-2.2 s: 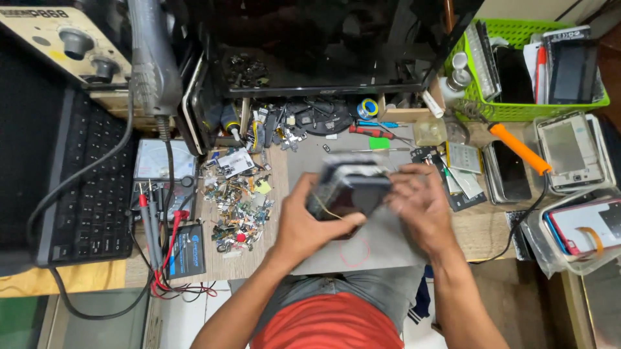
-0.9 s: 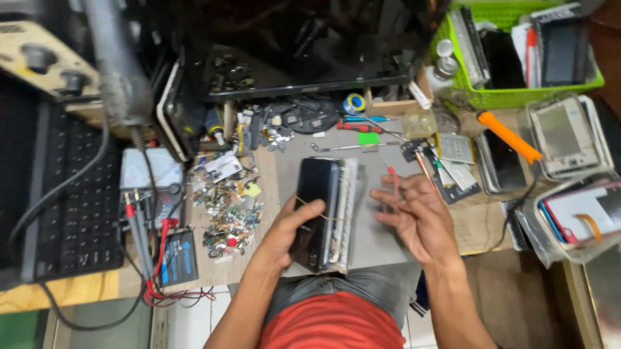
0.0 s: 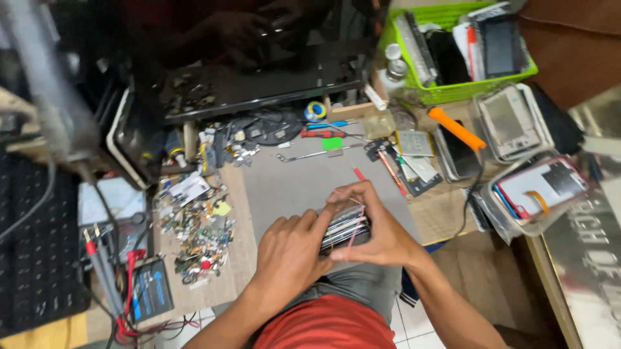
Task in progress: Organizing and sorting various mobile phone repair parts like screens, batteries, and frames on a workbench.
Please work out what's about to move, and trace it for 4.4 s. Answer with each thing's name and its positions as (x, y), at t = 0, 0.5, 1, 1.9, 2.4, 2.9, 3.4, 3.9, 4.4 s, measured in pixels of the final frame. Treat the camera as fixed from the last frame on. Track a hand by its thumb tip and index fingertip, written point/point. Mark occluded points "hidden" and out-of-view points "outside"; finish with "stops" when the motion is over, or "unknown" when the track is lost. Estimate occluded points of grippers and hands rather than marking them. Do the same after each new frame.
bundled stack of phones and screens: (344, 228) (351, 240) (343, 242) (304, 212) (321, 183) (318, 201) (319, 206) (299, 205) (289, 200)
pink rubber band: (355, 229) (369, 244) (345, 244) (304, 222) (325, 200) (326, 196) (333, 196) hidden hidden
left hand: (338, 259)/(328, 212) (336, 267)/(330, 224) (346, 265)/(326, 211) (308, 221)/(297, 195) (313, 185)/(291, 155) (319, 195)/(313, 178) (326, 208)/(322, 180) (306, 193)/(300, 178) (293, 213)/(300, 196)
right hand: (332, 254)/(340, 199) (347, 283)/(346, 200) (341, 283)/(336, 194) (334, 222)/(329, 175) (314, 204)/(344, 148) (324, 232)/(328, 156) (322, 228)/(339, 164) (494, 104)/(500, 57) (415, 56)/(425, 37)

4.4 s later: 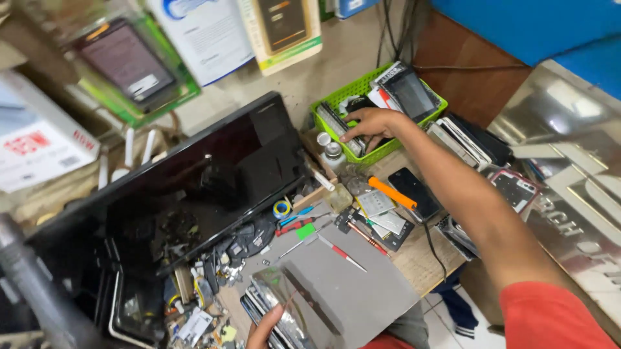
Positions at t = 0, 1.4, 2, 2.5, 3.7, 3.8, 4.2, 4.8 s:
bundled stack of phones and screens: (277, 312) (342, 93) (336, 117) hidden hidden hidden hidden hidden
bubble-wrapped screen packs: (340, 128) (427, 84) (425, 93) (371, 123) (347, 126) stops
loose stack of black metal-backed screens: (361, 105) (361, 105) (361, 105) hidden (369, 114) (368, 114) (377, 111) (382, 101)
left hand: (282, 324)/(285, 302) (367, 107)/(332, 89) (349, 112)/(344, 113) (357, 76)/(344, 69) (364, 113)/(356, 116) (363, 113)/(353, 116) (363, 113)/(347, 123) (355, 112)/(346, 114)
right hand: (340, 140)/(346, 117) (423, 99)/(438, 74) (422, 102)/(437, 79) (368, 114)/(372, 98) (373, 135)/(383, 111) (372, 134)/(381, 112) (375, 114)/(377, 101) (387, 101)/(372, 97)

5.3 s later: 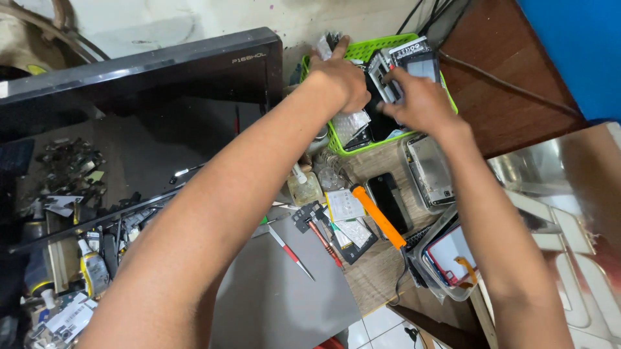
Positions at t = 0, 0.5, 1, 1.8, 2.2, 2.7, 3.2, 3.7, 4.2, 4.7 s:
loose stack of black metal-backed screens: (385, 80) (374, 92) (384, 92) (376, 88) (376, 95) (395, 85) (401, 82) (409, 83) (410, 91) (418, 94)
left hand: (359, 98)/(348, 90) (364, 98)/(343, 97) (343, 100)/(353, 84) (383, 108)/(356, 104) (372, 104)/(353, 106) (384, 103)/(355, 102) (371, 100)/(358, 97) (385, 92)/(391, 83) (385, 76)/(388, 67) (382, 83)/(402, 70)
right hand: (380, 109)/(385, 82) (371, 133)/(379, 90) (396, 112)/(377, 78) (377, 130)/(384, 91) (377, 129)/(384, 89) (393, 116)/(393, 92) (399, 108)/(398, 81) (400, 108)/(400, 74) (405, 109)/(409, 80) (425, 105)/(416, 87)

